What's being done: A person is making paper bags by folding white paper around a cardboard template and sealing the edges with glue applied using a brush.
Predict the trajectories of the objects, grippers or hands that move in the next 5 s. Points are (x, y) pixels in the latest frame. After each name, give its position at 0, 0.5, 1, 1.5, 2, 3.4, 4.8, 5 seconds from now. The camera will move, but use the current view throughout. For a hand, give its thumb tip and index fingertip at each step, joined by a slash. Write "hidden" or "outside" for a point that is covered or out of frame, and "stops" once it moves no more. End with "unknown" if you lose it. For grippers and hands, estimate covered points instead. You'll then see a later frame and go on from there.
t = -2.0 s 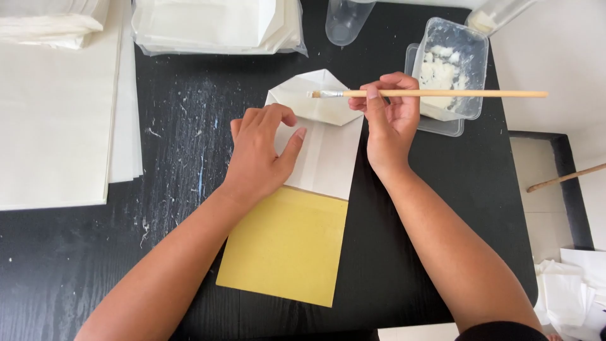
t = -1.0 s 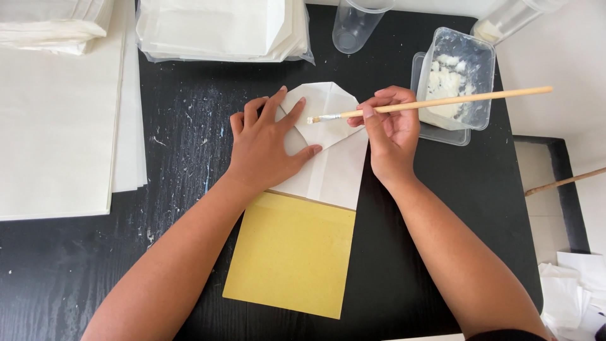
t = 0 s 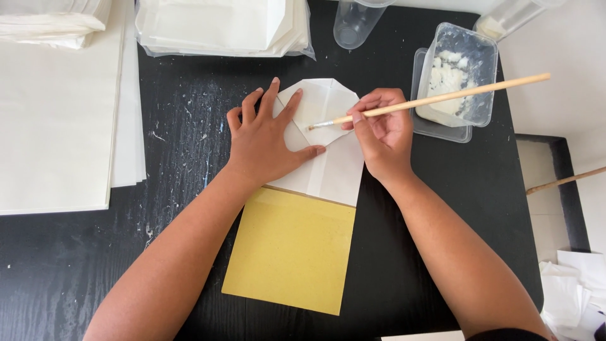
wooden glue brush: (429, 100) (424, 102) (414, 105) (424, 96) (425, 101) (422, 89) (438, 86) (430, 81)
left hand: (322, 148)/(300, 94) (322, 149)/(301, 94) (324, 151)/(300, 93) (323, 153)/(300, 93) (327, 157)/(300, 94) (310, 165)/(302, 106) (322, 166)/(318, 134) (322, 167)/(317, 134)
right hand: (353, 111)/(365, 102) (351, 112)/(362, 101) (344, 113)/(355, 102) (351, 116)/(361, 106) (353, 111)/(365, 99) (357, 113)/(366, 96) (378, 108)/(390, 92) (374, 104)/(384, 89)

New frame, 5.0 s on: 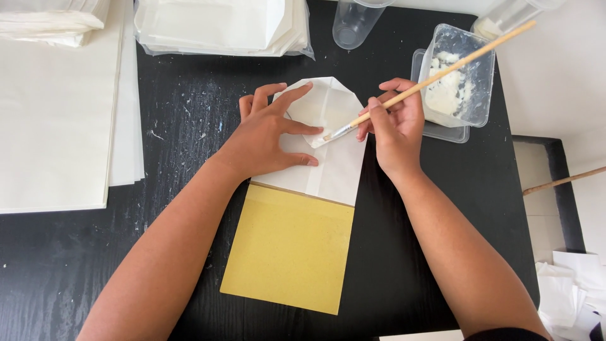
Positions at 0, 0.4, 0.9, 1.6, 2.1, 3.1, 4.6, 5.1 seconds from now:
wooden glue brush: (428, 81) (422, 77) (437, 72) (424, 78) (436, 82) (458, 88) (448, 90) (471, 86)
right hand: (372, 104)/(383, 89) (367, 101)/(378, 94) (376, 97)/(386, 93) (362, 100)/(374, 94) (377, 99)/(388, 90) (379, 109)/(390, 95) (370, 116)/(377, 101) (384, 110)/(392, 97)

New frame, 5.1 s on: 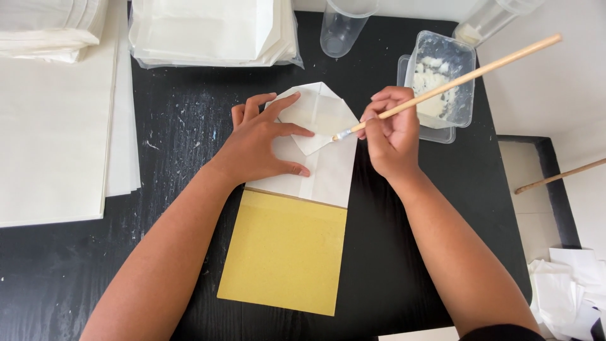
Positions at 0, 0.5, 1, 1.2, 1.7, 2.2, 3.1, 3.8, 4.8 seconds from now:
wooden glue brush: (445, 87) (559, 91) (503, 89) (501, 91) (457, 94) (455, 96) (450, 93) stops
left hand: (312, 178)/(307, 137) (307, 176)/(312, 139) (304, 177)/(311, 136) (305, 176)/(311, 137) (308, 175)/(312, 138) (311, 174)/(313, 138) (306, 161)/(309, 135) (275, 140)/(296, 120) (293, 125)/(297, 108)
right hand: (370, 113)/(377, 101) (458, 67)/(447, 62) (454, 81)/(459, 49) (437, 94)/(448, 74) (423, 105)/(425, 66) (450, 105)/(421, 73) (385, 109)/(363, 78) (334, 144)/(315, 117) (320, 128)/(315, 113)

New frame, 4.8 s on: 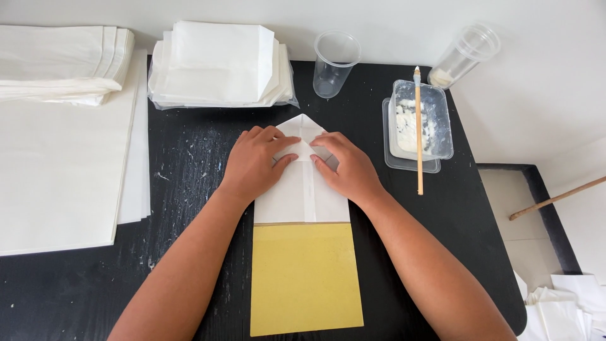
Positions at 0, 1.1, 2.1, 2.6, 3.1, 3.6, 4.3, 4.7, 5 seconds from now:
wooden glue brush: (419, 131) (419, 131) (419, 131) (419, 131) (419, 131) (419, 131) (427, 129) (434, 124) (562, 80)
left hand: (292, 156)/(295, 142) (270, 161)/(282, 152) (300, 176)/(294, 149) (274, 164)/(263, 167) (278, 164)/(271, 165) (288, 165)/(275, 163) (290, 165)/(278, 152) stops
right hand: (317, 159)/(312, 145) (316, 172)/(311, 161) (311, 168)/(303, 152) (316, 165)/(313, 155) (322, 165)/(317, 160) (325, 160)/(330, 144) (433, 125)/(411, 105) (416, 115)/(416, 96) (469, 90)/(461, 91)

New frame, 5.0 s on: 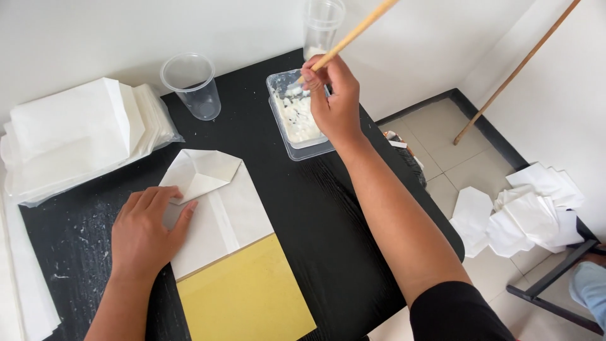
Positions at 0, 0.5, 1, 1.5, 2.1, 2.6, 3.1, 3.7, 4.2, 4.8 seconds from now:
wooden glue brush: (346, 41) (313, 54) (320, 58) (338, 55) (311, 67) (261, 100) (237, 118) (234, 114) (256, 108) (256, 109)
white paper bag on yellow cardboard template: (220, 244) (219, 245) (220, 244) (226, 251) (238, 273) (245, 271) stops
left hand: (190, 205)/(177, 198) (189, 205)/(177, 198) (188, 205)/(176, 194) (185, 203)/(175, 173) (233, 219)/(223, 189) (220, 220)/(210, 194) (264, 222)/(234, 191) (265, 218)/(233, 182) (229, 205)/(217, 186) (203, 212)/(175, 181)
right hand: (307, 69)/(305, 71) (296, 85)/(301, 89) (301, 79)/(305, 87) (310, 71)/(310, 76) (300, 62)/(294, 77) (221, 124)/(229, 119) (204, 140)/(211, 135) (209, 131)/(215, 128) (224, 124)/(227, 123) (214, 139)/(223, 136)

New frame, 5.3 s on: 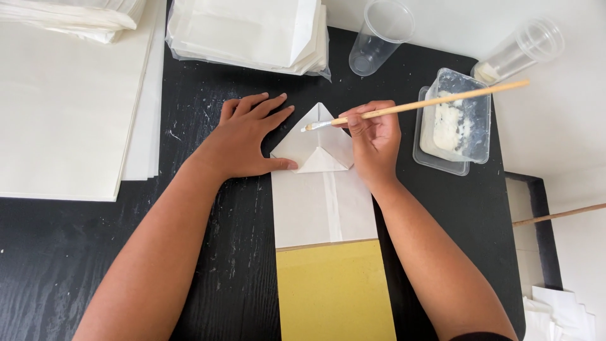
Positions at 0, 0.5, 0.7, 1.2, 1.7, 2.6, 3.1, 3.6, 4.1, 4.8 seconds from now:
wooden glue brush: (416, 105) (398, 105) (401, 105) (407, 105) (398, 118) (396, 119) (400, 117) (403, 116) (413, 114) (412, 115)
left hand: (298, 167)/(290, 112) (303, 151)/(302, 99) (307, 158)/(317, 111) (304, 166)/(310, 110) (302, 174)/(311, 110) (302, 173)/(310, 109) (302, 173)/(311, 109) (302, 173)/(311, 109) (304, 173)/(311, 107) (302, 171)/(308, 101)
right hand: (354, 113)/(364, 111) (361, 105)/(367, 107) (372, 104)/(376, 107) (351, 111)/(362, 110) (332, 123)/(339, 123) (331, 124)/(340, 124) (335, 118)/(344, 120) (338, 118)/(347, 120) (345, 111)/(354, 113) (344, 109)/(351, 112)

